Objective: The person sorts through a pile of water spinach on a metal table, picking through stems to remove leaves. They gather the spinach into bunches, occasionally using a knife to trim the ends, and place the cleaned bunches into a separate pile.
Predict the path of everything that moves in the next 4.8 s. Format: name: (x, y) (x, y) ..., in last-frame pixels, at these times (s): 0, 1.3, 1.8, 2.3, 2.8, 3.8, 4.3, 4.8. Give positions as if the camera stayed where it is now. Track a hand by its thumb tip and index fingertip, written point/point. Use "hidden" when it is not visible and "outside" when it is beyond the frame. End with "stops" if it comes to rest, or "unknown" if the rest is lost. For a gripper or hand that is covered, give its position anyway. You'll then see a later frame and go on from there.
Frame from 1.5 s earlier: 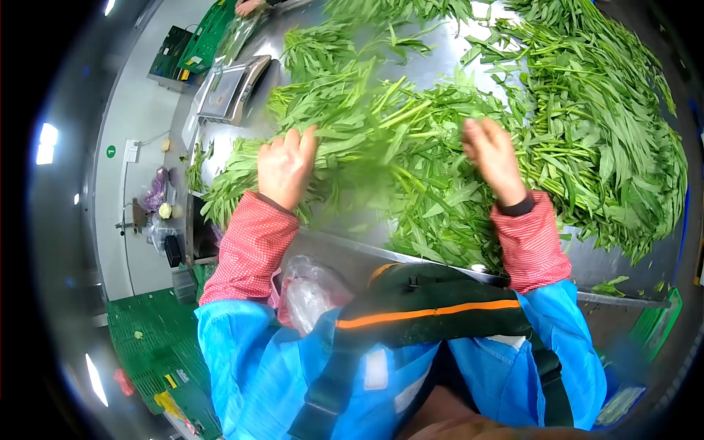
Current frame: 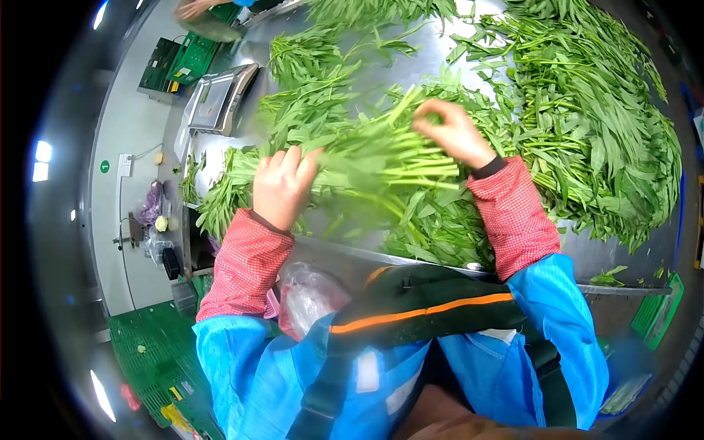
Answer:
bunch of water spinach: (352, 163) (330, 160) (345, 152) (340, 159) (353, 181) (325, 177) (335, 200) (326, 203)
left hand: (305, 169)/(317, 151) (290, 178)/(293, 153) (318, 172)/(315, 149) (329, 181)/(327, 165) (333, 202)/(336, 178) (313, 199)/(320, 203) (329, 217)/(332, 228) (308, 230)/(321, 236)
right hand: (417, 119)/(417, 105) (477, 106)/(474, 114) (396, 131)/(399, 127) (403, 138)/(405, 103) (412, 114)/(411, 97) (489, 105)/(461, 105) (387, 168)/(393, 140) (412, 144)/(412, 148)

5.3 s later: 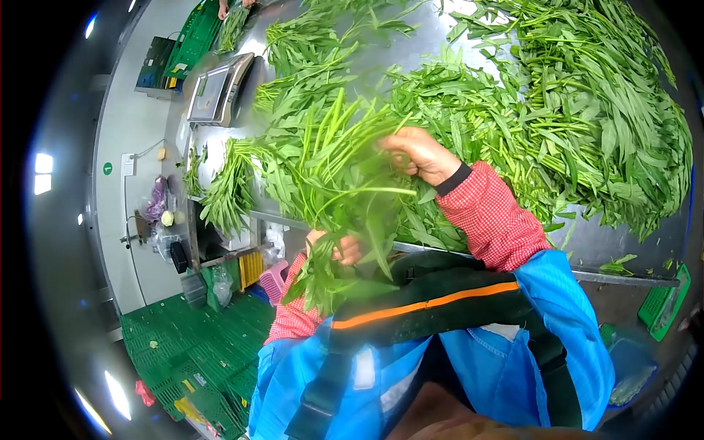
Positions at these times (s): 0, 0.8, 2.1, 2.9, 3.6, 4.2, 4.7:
bunch of water spinach: (336, 192) (345, 209) (324, 196) (306, 176) (337, 157) (320, 155) (291, 135)
left hand: (322, 235)/(329, 242) (336, 230)/(350, 235) (307, 227)/(320, 232) (291, 199)/(305, 207) (294, 168)/(306, 149) (286, 166)/(297, 145) (280, 172)/(282, 152)
right hand: (380, 140)/(386, 148) (393, 165)/(394, 153) (430, 99)/(434, 111) (390, 164)/(377, 173) (440, 70)/(429, 75) (360, 143)/(360, 129) (439, 152)/(441, 127)

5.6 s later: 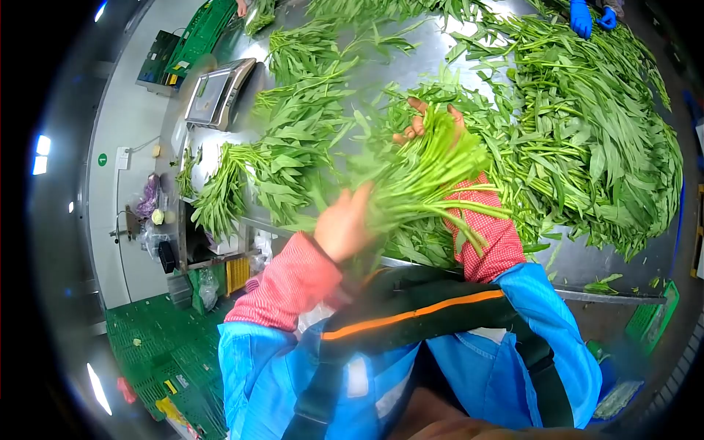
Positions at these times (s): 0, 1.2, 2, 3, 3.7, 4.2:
bunch of water spinach: (396, 192) (346, 173) (278, 184) (272, 177) (220, 159) (163, 109)
left hand: (369, 232)/(367, 185) (365, 183)/(361, 165) (286, 198)/(305, 166) (270, 187)/(294, 162) (220, 181)/(232, 159) (173, 109)/(164, 106)
right hand: (445, 106)/(414, 107) (411, 81)/(391, 95) (305, 161)/(305, 147) (314, 150)/(325, 138) (317, 99)/(319, 105) (309, 151)/(311, 157)

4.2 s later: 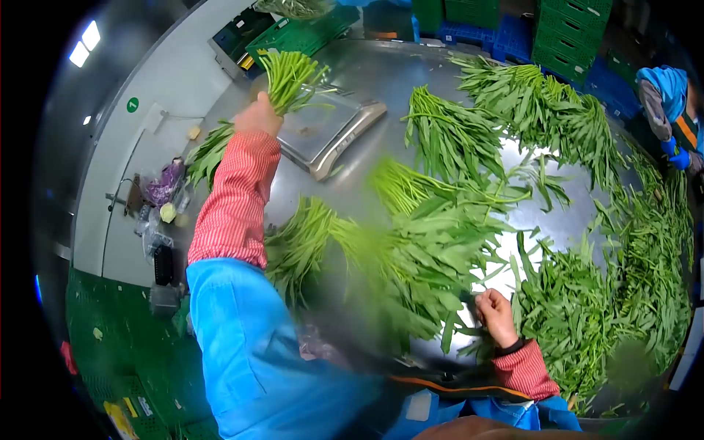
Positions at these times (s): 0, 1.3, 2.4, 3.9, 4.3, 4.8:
bunch of water spinach: (262, 108) (307, 134) stops
bunch of water spinach: hidden hidden (665, 271) (661, 264) (661, 319) (651, 328)
left hand: (278, 117)/(264, 104) (498, 374)/(493, 361) (571, 388)/(571, 381) (615, 380)/(616, 372) (658, 304)/(662, 307) (654, 312)/(655, 310)
right hand: (478, 297)/(480, 305) (563, 336)/(554, 320) (658, 290)/(669, 259) (665, 283)/(673, 263) (664, 327)/(676, 316) (675, 289)/(680, 290)

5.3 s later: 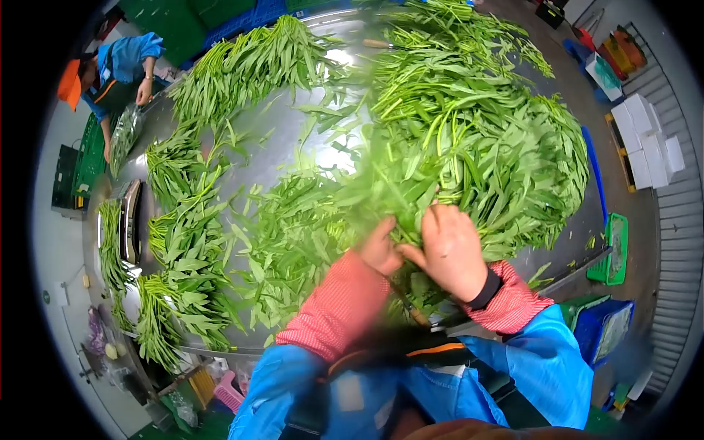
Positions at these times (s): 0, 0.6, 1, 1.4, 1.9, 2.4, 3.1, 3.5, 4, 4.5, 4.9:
bunch of water spinach: (409, 209) (418, 256) (407, 258) (408, 261) (411, 261) (409, 260) (386, 264) (348, 298) (235, 258) (293, 258) (288, 260)
wooden-handled knife: (412, 310) (412, 310) (412, 310) (412, 310) (412, 310) (412, 310) (412, 310) (412, 310) (414, 312) (416, 313) (396, 313)
left hand: (398, 210)/(422, 197) (389, 232)/(418, 228) (379, 239)/(411, 225) (379, 241)/(406, 229) (381, 244)/(402, 231) (379, 243)/(404, 232) (389, 262)/(412, 246) (326, 279)/(359, 268) (281, 261)/(271, 230) (334, 279)/(321, 251) (333, 275)/(319, 249)
right hand: (407, 248)/(428, 210) (449, 134)/(417, 122) (458, 120)/(454, 116) (484, 114)/(476, 108) (470, 143)/(459, 123) (476, 118)/(471, 104) (404, 292)/(409, 254) (392, 327)/(414, 298) (408, 312)/(422, 304) (410, 317)/(413, 303) (392, 311)/(388, 301)

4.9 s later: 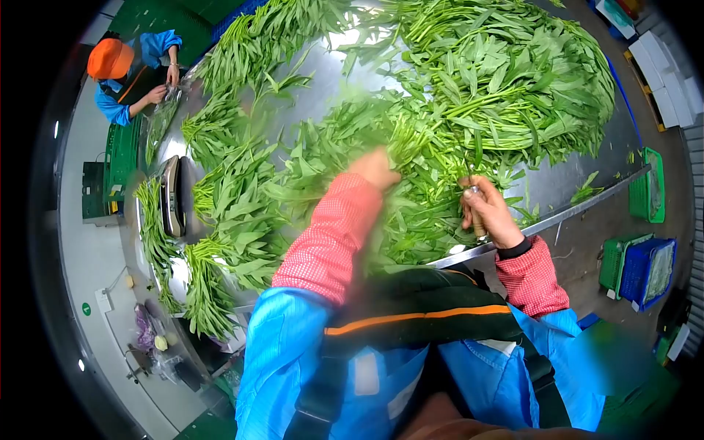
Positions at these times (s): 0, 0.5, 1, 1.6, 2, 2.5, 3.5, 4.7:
bunch of water spinach: (352, 170) (350, 170) (350, 172) (323, 165) (296, 188) (338, 177) (316, 182) (285, 216)
wooden-handled knife: (473, 196) (430, 170) (435, 173) (450, 188) (462, 201) (479, 219) hidden hidden
left hand: (400, 178)/(382, 158) (399, 177)/(384, 159) (403, 169)/(382, 159) (242, 138)/(267, 118) (234, 139)/(252, 120) (350, 223)/(309, 179) (303, 218)/(279, 184) (284, 260)/(282, 244)
right hand: (468, 194)/(462, 187) (438, 181)/(440, 171) (441, 182)/(444, 182) (457, 202)/(470, 159) (311, 227)/(304, 124) (332, 184)/(323, 160) (375, 171)/(373, 152) (415, 115)/(408, 114)

